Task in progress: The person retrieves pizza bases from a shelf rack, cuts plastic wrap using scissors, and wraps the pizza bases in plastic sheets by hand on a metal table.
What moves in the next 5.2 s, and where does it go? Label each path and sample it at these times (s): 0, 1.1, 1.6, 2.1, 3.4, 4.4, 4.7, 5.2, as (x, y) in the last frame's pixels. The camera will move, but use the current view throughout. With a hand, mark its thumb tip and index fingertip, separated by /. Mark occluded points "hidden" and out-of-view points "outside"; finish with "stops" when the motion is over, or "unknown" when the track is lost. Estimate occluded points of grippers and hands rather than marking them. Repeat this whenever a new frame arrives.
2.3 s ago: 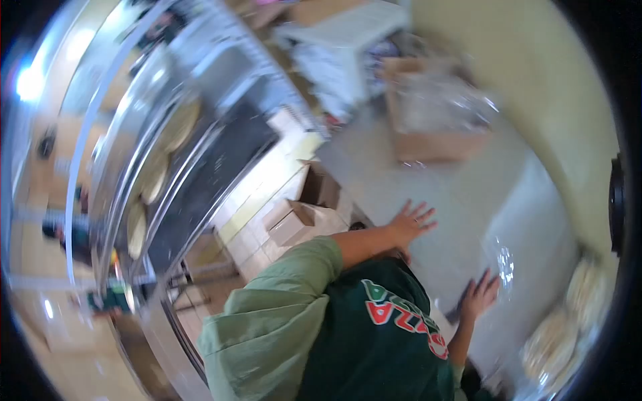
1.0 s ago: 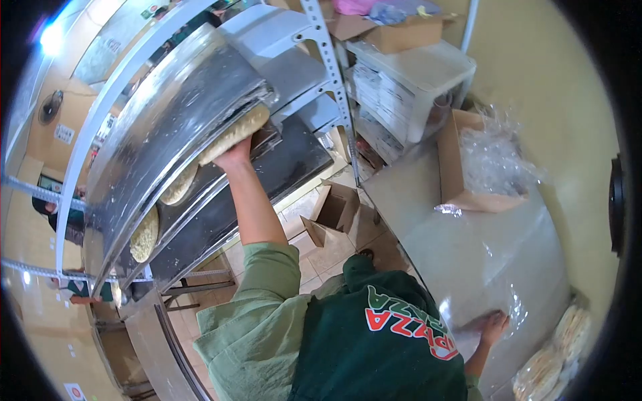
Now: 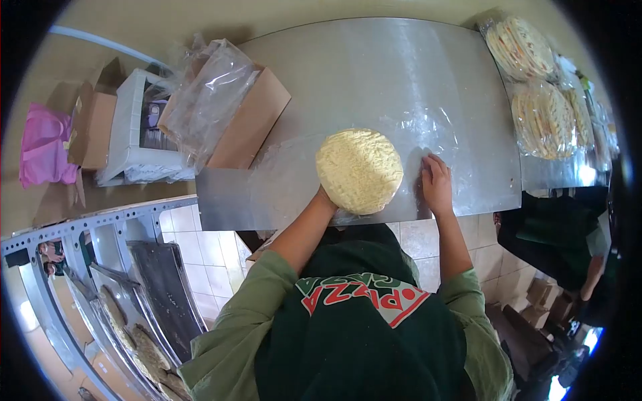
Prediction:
clear plastic sheet: (413, 155) (389, 177) (416, 181) (427, 178) (382, 175) (368, 177) (367, 174) (377, 173)
left hand: (337, 152)/(362, 147) (318, 177)/(314, 154) (403, 180)/(410, 156) (437, 176)/(454, 136) (393, 217)/(399, 192) (360, 185)/(362, 150) (327, 170)/(320, 163) (333, 159)/(339, 157)
right hand: (428, 171)/(427, 159) (387, 195)/(387, 193) (446, 193)/(462, 184) (470, 186)/(466, 189) (422, 189)/(427, 179) (443, 205)/(466, 207) (417, 174)/(429, 156) (470, 186)/(475, 182)

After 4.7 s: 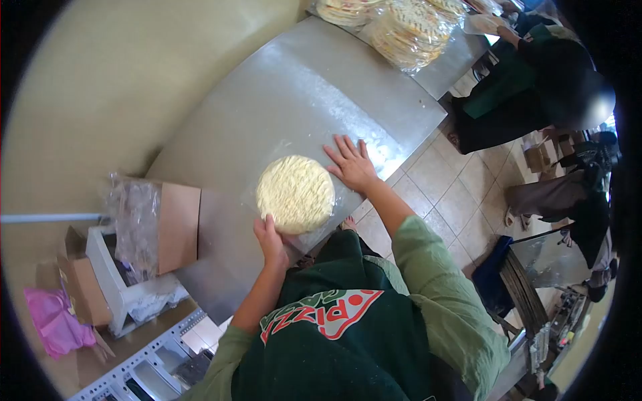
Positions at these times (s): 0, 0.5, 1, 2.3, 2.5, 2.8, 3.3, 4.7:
cheese-topped pizza base: (295, 193) (293, 197) (311, 174) (367, 85) stops
clear plastic sheet: (295, 196) (295, 197) (313, 176) (369, 85) stops
clear plastic sheet: hidden hidden hidden (128, 211) (110, 248) (85, 283) (140, 249) (237, 240)
left hand: (266, 216)/(261, 214) (262, 205)/(269, 200) (280, 173)/(292, 169) (135, 218)/(142, 219) (119, 258)/(122, 248) (115, 304)/(100, 301) (148, 297)/(149, 277) (223, 283)/(220, 277)
right hand: (336, 165)/(335, 144) (387, 137)/(390, 130) (330, 159)/(336, 148) (144, 271)/(112, 259) (154, 257)/(140, 230) (162, 242)/(154, 226) (167, 211)/(163, 201) (272, 192)/(262, 174)

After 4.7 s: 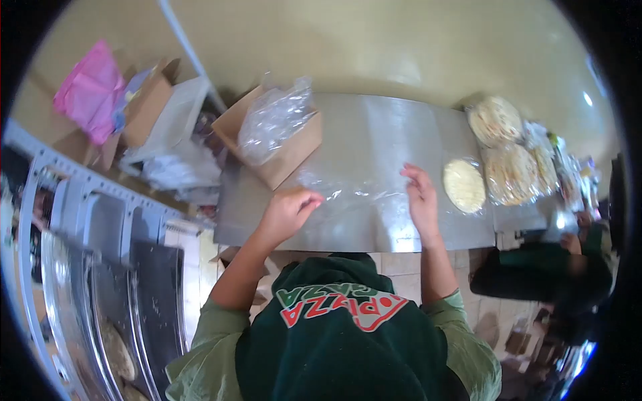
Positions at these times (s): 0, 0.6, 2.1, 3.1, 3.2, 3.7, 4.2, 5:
clear plastic sheet: (356, 190) (356, 227) hidden hidden hidden (554, 234) (564, 170) (551, 155)
left hand: (318, 206)/(318, 201) (333, 227)/(331, 218) (457, 333)/(460, 327) (530, 274)/(532, 274) (533, 272)/(536, 270) (550, 239)/(554, 223) (561, 164)/(558, 165) (560, 168)/(556, 169)
right hand: (401, 186)/(404, 171) (368, 216)/(357, 204) (409, 373)/(407, 374) (475, 321)/(474, 320) (491, 311)/(489, 311) (555, 230)/(552, 224) (569, 183)/(568, 174) (515, 147)/(516, 146)

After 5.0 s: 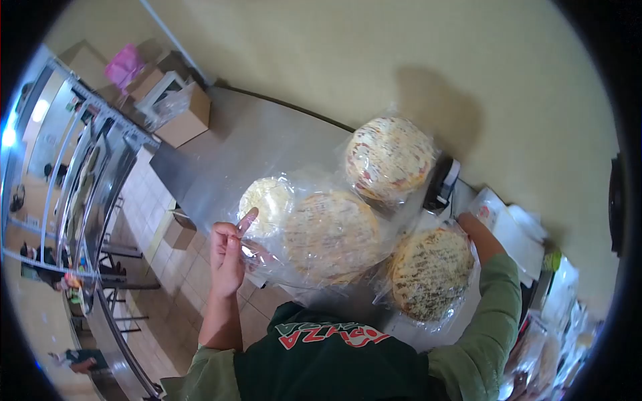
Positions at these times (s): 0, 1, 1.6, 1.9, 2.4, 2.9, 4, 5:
clear plastic sheet: (316, 229) (244, 262) (242, 293) (236, 308) (191, 326) (132, 339) (161, 387) (143, 400)
black-handled scissors: hidden (468, 162) (272, 240) (282, 253) (243, 293) (166, 342) (216, 351) (157, 390)
left hand: (231, 236)/(235, 233) (183, 269)/(200, 255) (188, 295)/(197, 297) (179, 299)/(190, 292) (154, 325)/(156, 322) (166, 364)/(147, 372) (164, 388)/(160, 388) (159, 396)/(151, 395)
right hand: (454, 228)/(461, 230) (458, 202)/(459, 180) (288, 286)/(276, 243) (279, 282)/(275, 253) (239, 314)/(237, 287) (160, 344)/(158, 329) (217, 353)/(221, 351) (148, 386)/(170, 390)

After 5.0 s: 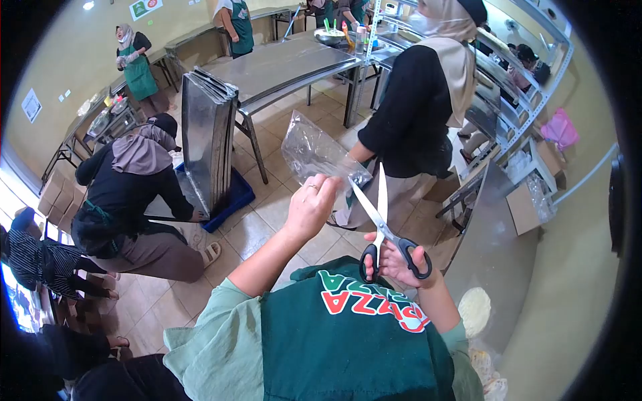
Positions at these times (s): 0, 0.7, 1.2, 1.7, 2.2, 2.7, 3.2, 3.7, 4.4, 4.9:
clear plastic sheet: (319, 155) (339, 188) (360, 194) (358, 202) (360, 210) (373, 203) (323, 146) (290, 125) (306, 106) (310, 90)
black-handled scissors: (383, 229) (406, 256) (408, 260) (398, 260) (396, 251) (405, 230) (366, 162) (324, 125) (321, 107) (318, 95)
left hand: (333, 193)/(337, 181) (348, 242)/(367, 232) (358, 248)/(379, 242) (353, 256)/(370, 252) (355, 269)/(370, 265) (368, 270)/(384, 266) (324, 213)/(340, 207) (292, 179)/(306, 170) (303, 103)/(300, 97) (320, 99)/(321, 104)
right hand: (426, 250)/(368, 239) (430, 269)/(397, 266) (414, 276)/(400, 268) (399, 275)/(392, 266) (397, 265)/(390, 256) (410, 246)/(400, 231) (372, 175)/(364, 160) (334, 128)/(318, 129) (317, 118)/(319, 109) (324, 103)/(320, 94)

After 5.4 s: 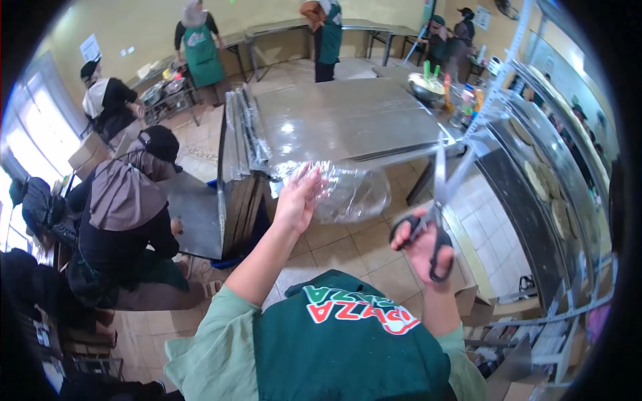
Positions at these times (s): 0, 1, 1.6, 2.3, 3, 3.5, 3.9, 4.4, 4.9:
clear plastic sheet: (339, 192) (305, 180) (318, 187) (334, 190) (352, 174) (329, 150) (305, 159) (283, 182) (267, 203)
black-handled scissors: (436, 209) (345, 189) (332, 198) (350, 182) (344, 176) (325, 202) (334, 208) (322, 210) (309, 224)
left hand: (313, 175)/(312, 167) (304, 192)/(309, 183) (317, 215)/(327, 210) (332, 221)/(342, 216) (343, 232)/(353, 236) (290, 112)/(307, 103) (309, 144)/(307, 145) (293, 166)/(295, 156) (282, 190)/(284, 183)
right hand: (450, 253)/(410, 213) (372, 199)/(333, 196) (340, 208)/(323, 202) (364, 188)/(341, 180) (347, 189)/(331, 179) (315, 233)/(319, 205) (333, 238)/(324, 215) (325, 243)/(314, 219) (315, 249)/(305, 234)

